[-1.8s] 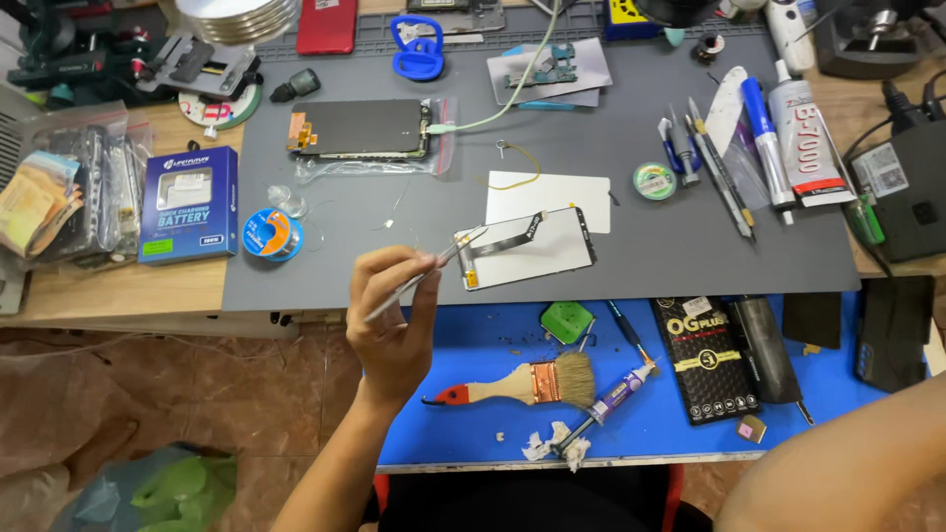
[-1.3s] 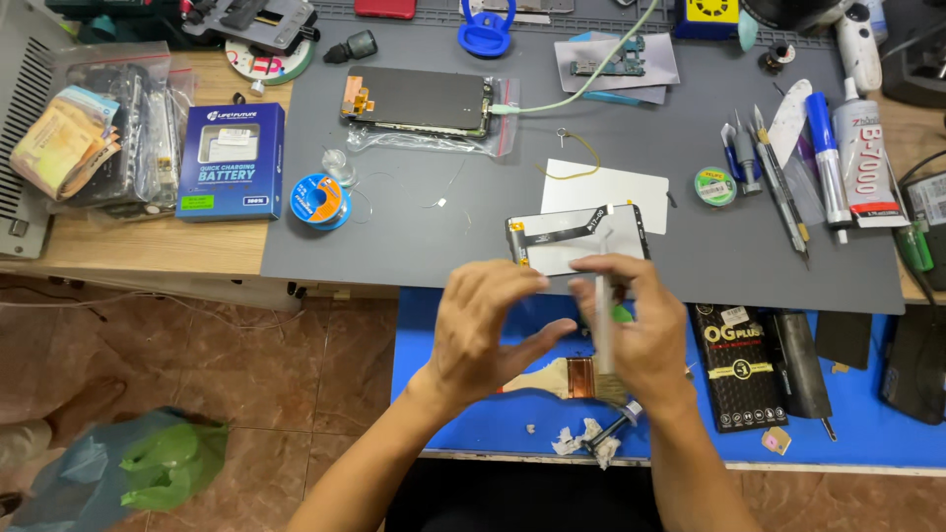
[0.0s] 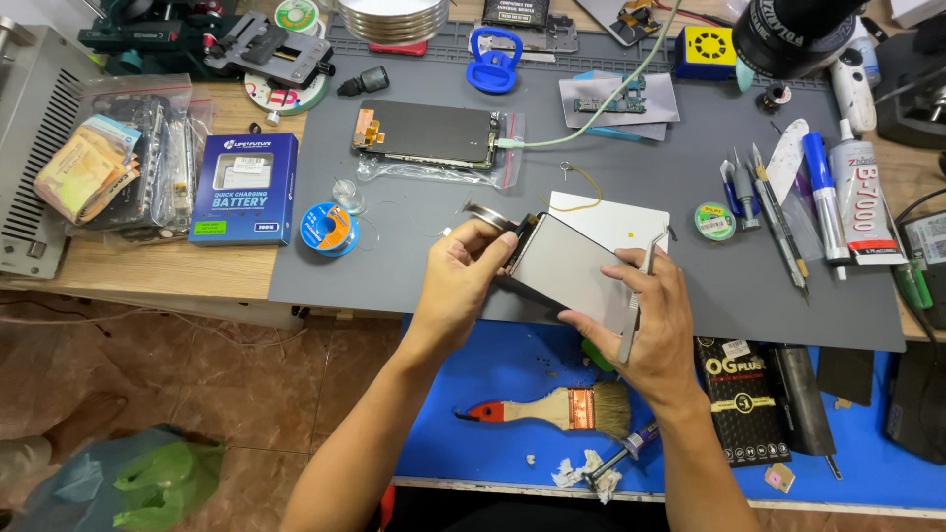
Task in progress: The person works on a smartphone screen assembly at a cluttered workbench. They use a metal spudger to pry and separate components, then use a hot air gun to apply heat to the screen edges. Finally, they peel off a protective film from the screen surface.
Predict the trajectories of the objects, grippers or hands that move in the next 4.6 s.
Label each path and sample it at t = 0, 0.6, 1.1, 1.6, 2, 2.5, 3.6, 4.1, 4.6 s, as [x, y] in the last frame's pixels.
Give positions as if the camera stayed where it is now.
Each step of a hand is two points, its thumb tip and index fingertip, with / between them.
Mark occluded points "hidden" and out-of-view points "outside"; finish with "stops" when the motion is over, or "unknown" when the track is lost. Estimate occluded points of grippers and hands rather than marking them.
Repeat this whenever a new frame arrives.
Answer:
phone screen assembly with white backing and flex cable: [572, 272] [566, 270] [566, 274] [556, 244] [574, 243] stops
curved metal tweezers: [636, 303] [649, 231] [633, 226] [610, 293] [573, 316] [566, 315] stops
left hand: [511, 239]/[516, 233] [496, 220]/[508, 207] [504, 225]/[504, 204] [498, 215]/[507, 210] [501, 223]/[514, 208] [504, 232]/[520, 228] stops
right hand: [567, 315]/[610, 269] [607, 220]/[603, 202] [585, 228]/[585, 202] [582, 280]/[576, 264] [542, 301]/[542, 276] [533, 300]/[531, 277] [529, 303]/[526, 281] stops

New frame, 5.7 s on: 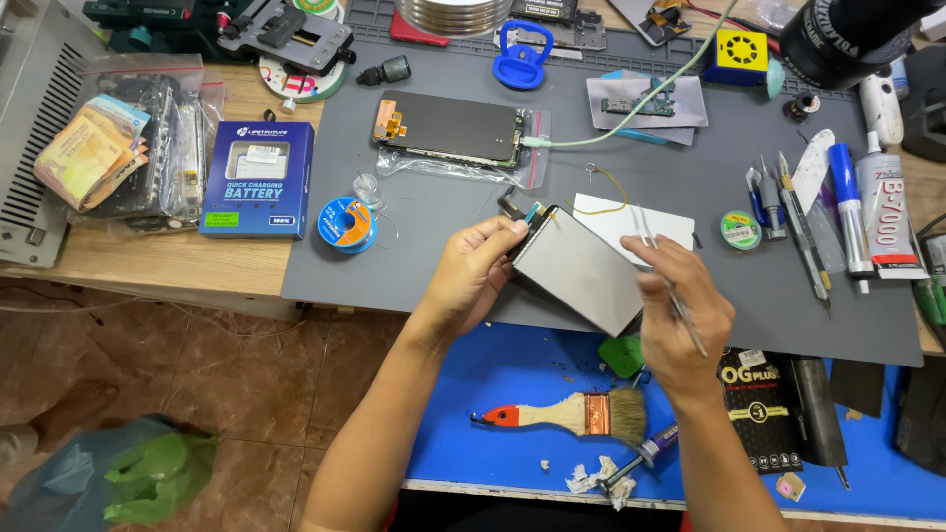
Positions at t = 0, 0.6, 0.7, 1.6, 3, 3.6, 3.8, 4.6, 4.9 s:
phone screen assembly with white backing and flex cable: [581, 272] [585, 282] [584, 280] [566, 280] [561, 284] [543, 297] [554, 300] [536, 237] [536, 239]
curved metal tweezers: [670, 287] [647, 290] [651, 287] [644, 282] [606, 274] [770, 268] [748, 268] [663, 232] [626, 231]
long metal spudger with blade tip: [801, 242] [801, 242] [801, 242] [801, 242] [801, 242] [801, 242] [801, 242] [801, 242] [807, 223]
left hand: [520, 229]/[532, 235] [539, 231]/[537, 200] [555, 248]/[541, 195] [542, 251]/[530, 193] [548, 254]/[549, 207] [543, 255]/[546, 221] [568, 255]/[571, 224] [570, 213]/[573, 200] [570, 214]/[573, 202]
right hand: [641, 281]/[633, 247] [601, 269]/[612, 237] [601, 270]/[612, 240] [628, 275]/[627, 234] [571, 253]/[572, 238] [727, 246]/[699, 244] [703, 250]/[682, 251] [675, 225]/[687, 246] [810, 262]/[821, 256]

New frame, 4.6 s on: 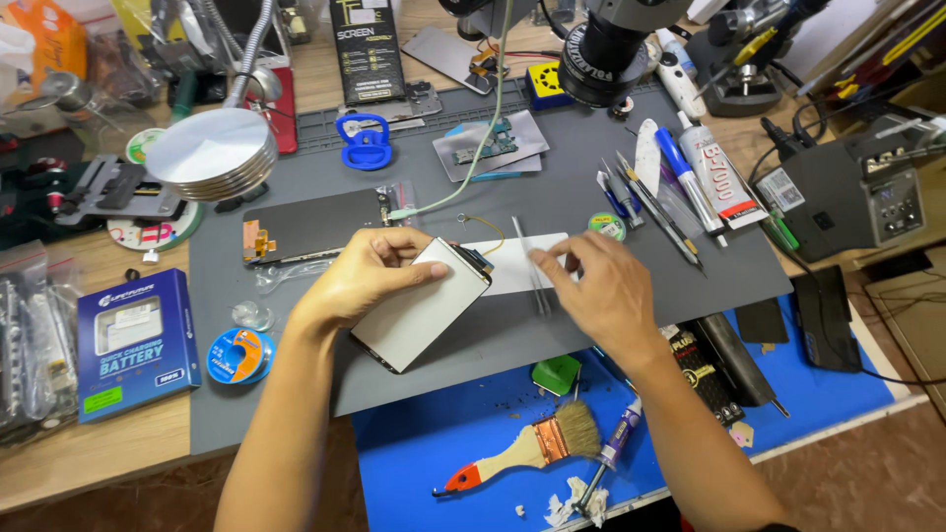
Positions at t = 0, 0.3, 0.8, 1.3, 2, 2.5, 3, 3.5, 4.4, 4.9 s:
phone screen assembly with white backing and flex cable: [421, 306] [422, 308] [418, 282] [403, 272] [405, 295] [422, 271] [356, 193] [340, 199] [353, 201] [339, 246]
curved metal tweezers: [529, 263] [498, 273] stops
long metal spudger with blade tip: [661, 219] [657, 204] [682, 228] [601, 216] [496, 251] [565, 208] [512, 233] [547, 228] [558, 233] [548, 263]
left hand: [443, 273]/[444, 259] [443, 275]/[444, 262] [448, 243]/[446, 243] [385, 214]/[381, 206] [424, 260]/[425, 223] [305, 214]/[381, 194] [392, 208]/[401, 185] [393, 212]/[385, 178] [413, 231]/[411, 192] [389, 256]/[386, 221]
right hand: [540, 251]/[562, 263] [670, 236]/[677, 229] [696, 257]/[697, 255] [507, 219]/[503, 209] [417, 229]/[410, 207] [478, 218]/[478, 184] [445, 194]/[462, 169] [468, 214]/[462, 198] [477, 214]/[474, 203] [457, 246]/[456, 225]

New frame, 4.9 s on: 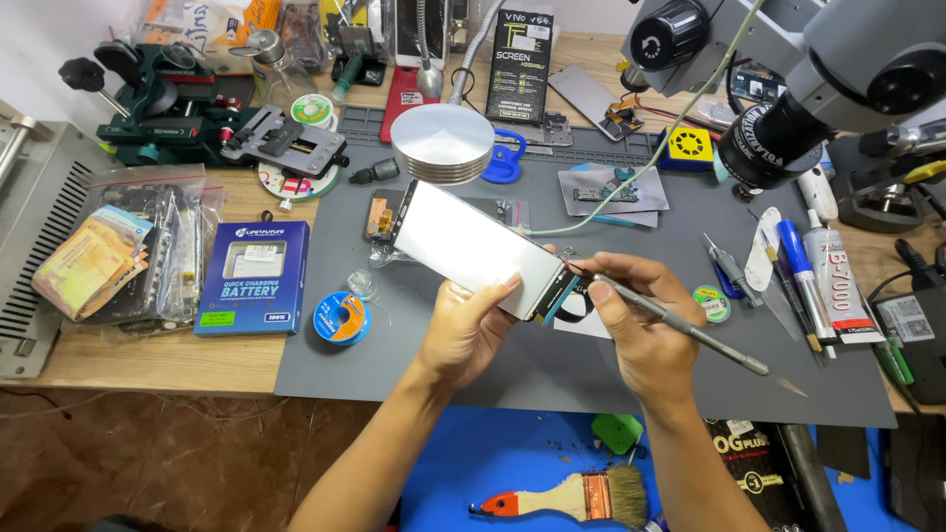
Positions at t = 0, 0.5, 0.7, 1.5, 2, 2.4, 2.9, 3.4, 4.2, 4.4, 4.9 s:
phone screen assembly with white backing and flex cable: [479, 250] [437, 278] [433, 281] stops
long metal spudger with blade tip: [683, 327] [624, 305] [616, 308] [611, 310] stops
left hand: [524, 273]/[526, 240] [479, 288]/[476, 259] [474, 286]/[471, 256] stops
right hand: [597, 284]/[600, 263] [542, 281]/[540, 268] [533, 283]/[531, 270] stops

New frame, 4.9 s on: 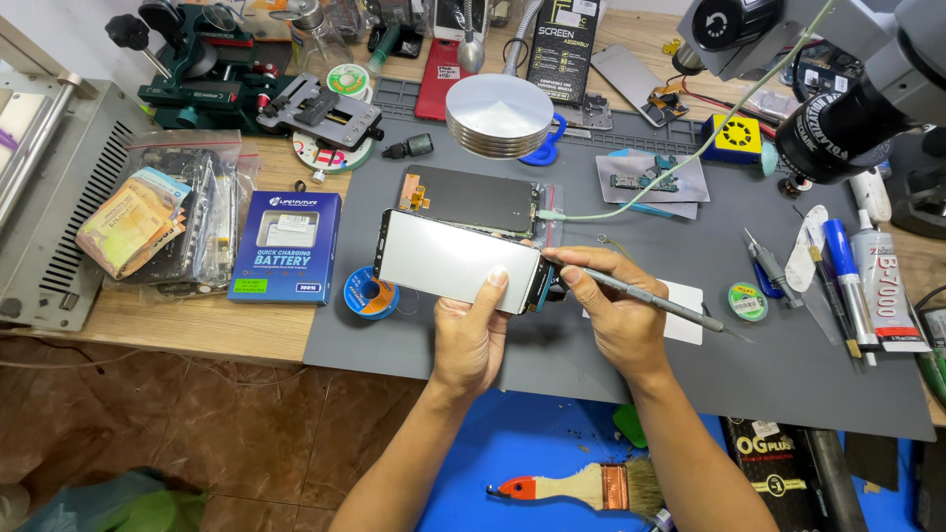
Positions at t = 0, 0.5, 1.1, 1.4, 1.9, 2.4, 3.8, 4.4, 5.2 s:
phone screen assembly with white backing and flex cable: [458, 262] [458, 267] [458, 269] [460, 277] [462, 280] [469, 283] [466, 276] [469, 296] [464, 299]
long metal spudger with blade tip: [645, 297] [679, 300] [589, 326] hidden hidden hidden hidden [610, 281] [610, 281]
left hand: [507, 268]/[498, 238] [504, 281]/[495, 255] [503, 274]/[505, 262] [512, 271]/[505, 257] [513, 274]/[506, 258] [519, 278]/[507, 263] [514, 277]/[513, 268] [516, 289]/[512, 280] [521, 292]/[510, 284]
right hand: [564, 268]/[562, 256] [610, 246]/[589, 250] [593, 312]/[594, 277] [538, 261]/[542, 250] [537, 259]/[541, 255] [541, 259]/[548, 258] [541, 260]/[544, 259] [551, 265]/[551, 258] [556, 265]/[555, 260]

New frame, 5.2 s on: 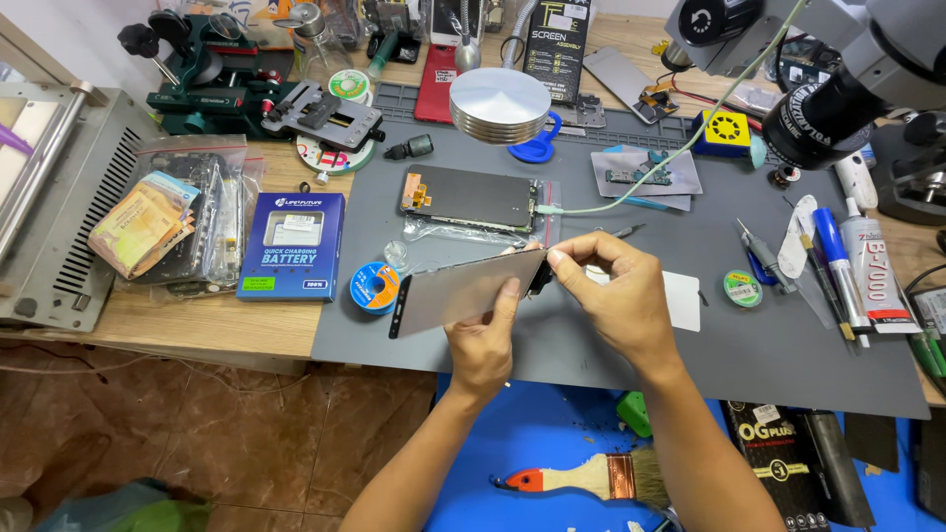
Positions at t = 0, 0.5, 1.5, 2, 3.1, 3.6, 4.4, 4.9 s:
phone screen assembly with white backing and flex cable: [467, 291] [485, 252] [483, 243] [495, 248] [500, 236] [494, 231] [631, 295] [568, 295]
left hand: [522, 284]/[512, 276] [516, 273]/[489, 242] [534, 289]/[510, 251] [544, 286]/[520, 255] [517, 276]/[437, 228] [518, 278]/[473, 234] [487, 298]/[580, 321] [578, 337]/[575, 271]
right hand: [556, 255]/[554, 250] [571, 267]/[571, 257] [563, 283]/[561, 274] [561, 289]/[565, 281] [577, 256]/[572, 254] [588, 256]/[589, 264] [632, 233]/[646, 179] [580, 246]/[592, 194]

